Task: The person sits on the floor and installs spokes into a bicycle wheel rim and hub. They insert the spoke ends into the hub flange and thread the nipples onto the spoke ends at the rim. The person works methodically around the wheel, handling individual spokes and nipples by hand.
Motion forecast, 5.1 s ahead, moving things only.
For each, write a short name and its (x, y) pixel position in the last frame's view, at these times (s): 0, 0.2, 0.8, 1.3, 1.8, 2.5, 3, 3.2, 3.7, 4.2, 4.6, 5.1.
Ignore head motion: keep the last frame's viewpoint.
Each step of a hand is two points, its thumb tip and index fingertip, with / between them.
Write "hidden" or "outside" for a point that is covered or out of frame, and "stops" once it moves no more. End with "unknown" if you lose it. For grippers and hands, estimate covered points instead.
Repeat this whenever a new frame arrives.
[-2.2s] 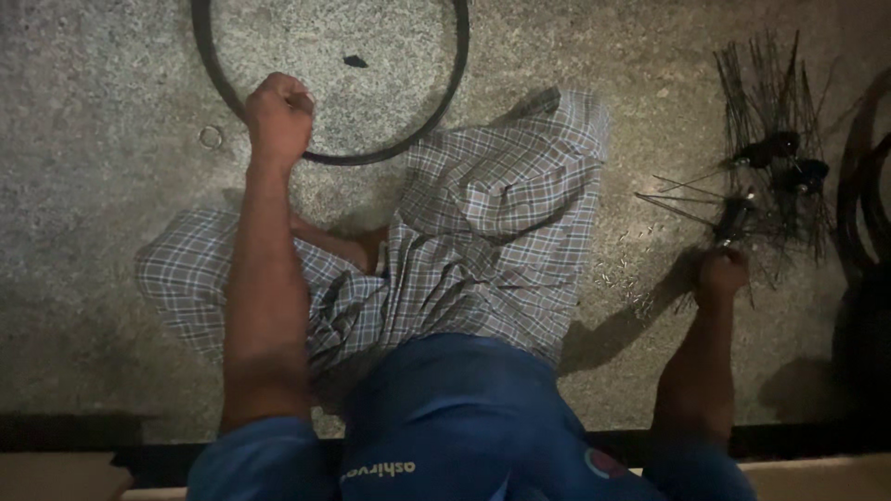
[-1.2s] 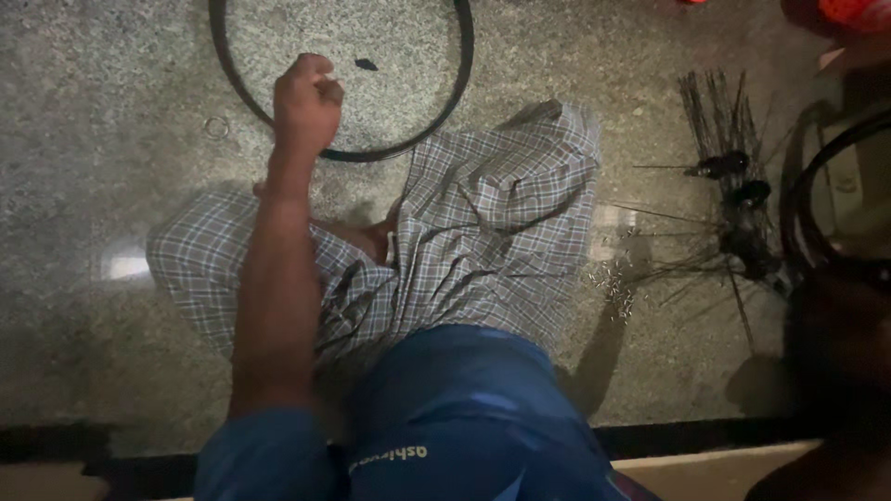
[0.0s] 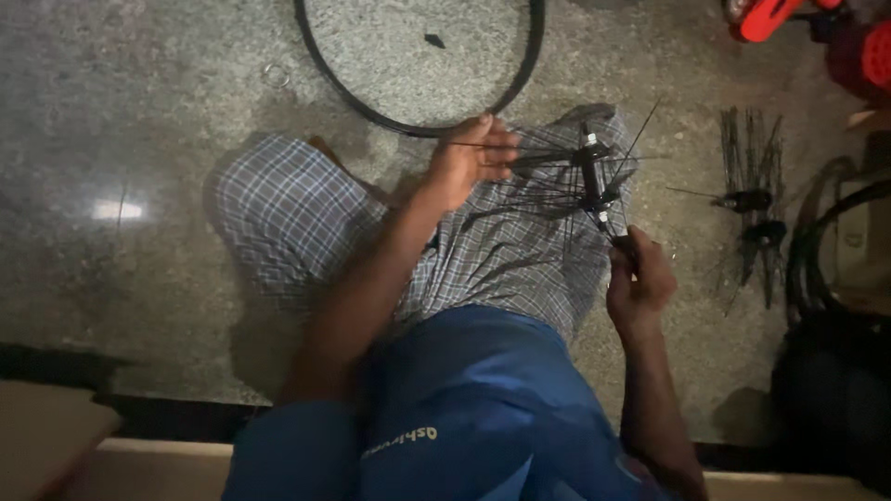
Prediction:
black bicycle hub with spokes: (592, 178) (586, 194) (512, 219) (506, 137) (515, 85) (487, 75) (511, 159) (505, 150) (488, 149) (483, 139) (495, 131) (476, 126)
left hand: (487, 120)/(503, 126) (458, 136)/(460, 133) (558, 168)/(532, 177) (551, 101)/(549, 55) outside outside (553, 80)/(549, 70) (534, 48)/(543, 48) (536, 7)/(560, 6) (518, 20)/(533, 29) (544, 57)/(546, 67) outside
right hand: (618, 249)/(630, 229) (615, 261)/(627, 245) (596, 244)/(592, 234) (601, 170)/(585, 155) (599, 148)/(596, 122) (590, 140)/(589, 131) outside (610, 91)/(649, 35) (578, 62)/(551, 51) (532, 50)/(525, 38) (519, 28)/(514, 3) (498, 215)/(469, 78)

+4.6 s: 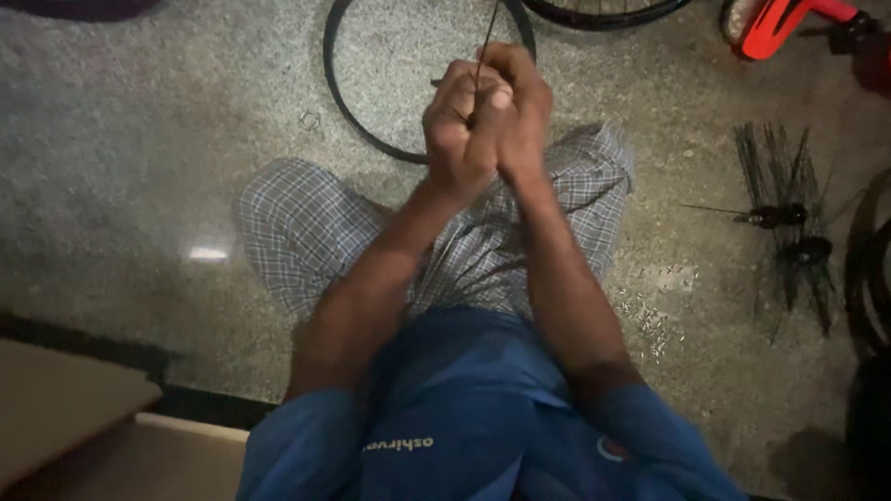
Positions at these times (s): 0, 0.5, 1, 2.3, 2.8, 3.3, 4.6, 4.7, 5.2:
black bicycle hub with spokes: (471, 164) (446, 155) (423, 154) (463, 38) (354, 48) (174, 12) (145, 28) (151, 32) (155, 40)
left hand: (495, 97)/(503, 107) outside/(406, 41) outside/(358, 23) (358, 153)/(305, 112) (388, 24)/outside outside outside outside outside
right hand: (488, 83)/(483, 65) (476, 235)/(450, 125) (425, 254)/(401, 195) outside outside outside outside outside outside

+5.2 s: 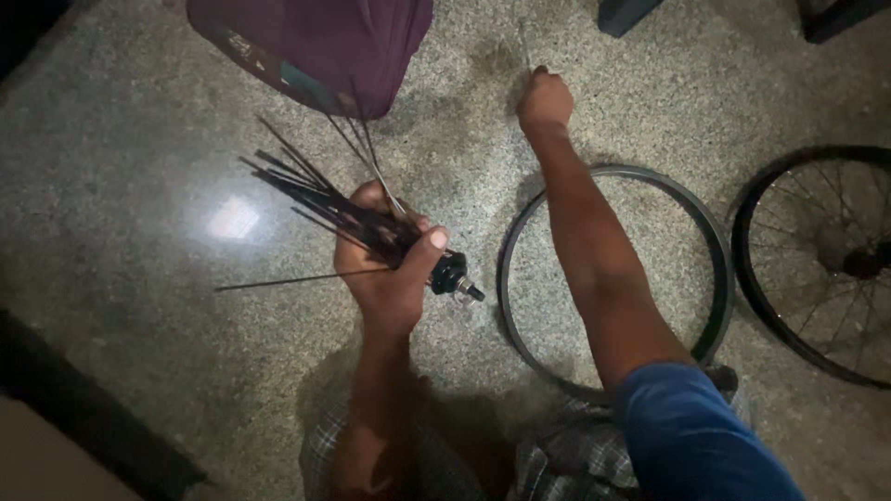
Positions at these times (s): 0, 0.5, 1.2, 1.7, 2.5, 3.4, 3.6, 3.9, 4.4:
black bicycle hub with spokes: (433, 264) (480, 242) (560, 308) (575, 321) (575, 321) (589, 328) (591, 333) stops
single black spoke: (528, 64) (588, 166) (727, 399) (752, 394) (804, 410) (749, 407) (758, 392) (744, 389) (722, 388)
left hand: (438, 234)/(388, 188) (478, 190)/(452, 153) (567, 251)/(555, 241) (590, 261)/(578, 250) (592, 255)/(585, 257) (610, 266)/(602, 265) (613, 267)/(600, 269) (609, 269)/(597, 268) (612, 276)/(605, 278)
right hand: (533, 92)/(538, 83) (576, 250)/(578, 245) (608, 354)/(611, 355) (623, 350)/(613, 349) (662, 362)/(674, 357) (638, 372)/(634, 369) (612, 372)/(611, 362) (582, 371)/(593, 363) (591, 386)/(595, 376)

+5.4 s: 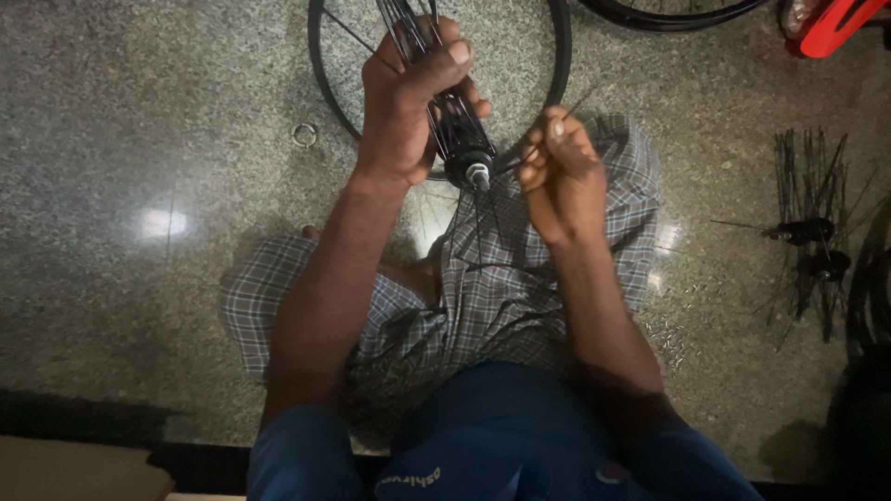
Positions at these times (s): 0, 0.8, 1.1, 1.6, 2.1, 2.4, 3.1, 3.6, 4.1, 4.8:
black bicycle hub with spokes: (464, 146) (464, 143) (466, 142) (463, 148) (461, 147) (462, 146) (468, 165) (462, 154) (478, 153) (474, 169)
single black spoke: (546, 136) (504, 133) (506, 135) (494, 123) (501, 125) (500, 127) (492, 117) hidden hidden hidden
left hand: (460, 54)/(459, 36) (462, 49)/(459, 37) (469, 51)/(460, 29) (471, 65)/(464, 34) (464, 59)/(462, 34) (464, 60)/(466, 32) (509, 112)/(509, 47) (506, 123)/(500, 51) (532, 145)/(523, 90) (496, 57)/(466, 24)
right hand: (554, 122)/(546, 117) (518, 109)/(505, 97) (513, 107)/(503, 94) (500, 108)/(491, 78) (513, 103)/(505, 75) (512, 107)/(501, 80) (493, 145)/(472, 110) (504, 181)/(477, 142) (501, 195)/(496, 150) (537, 276)/(551, 217)

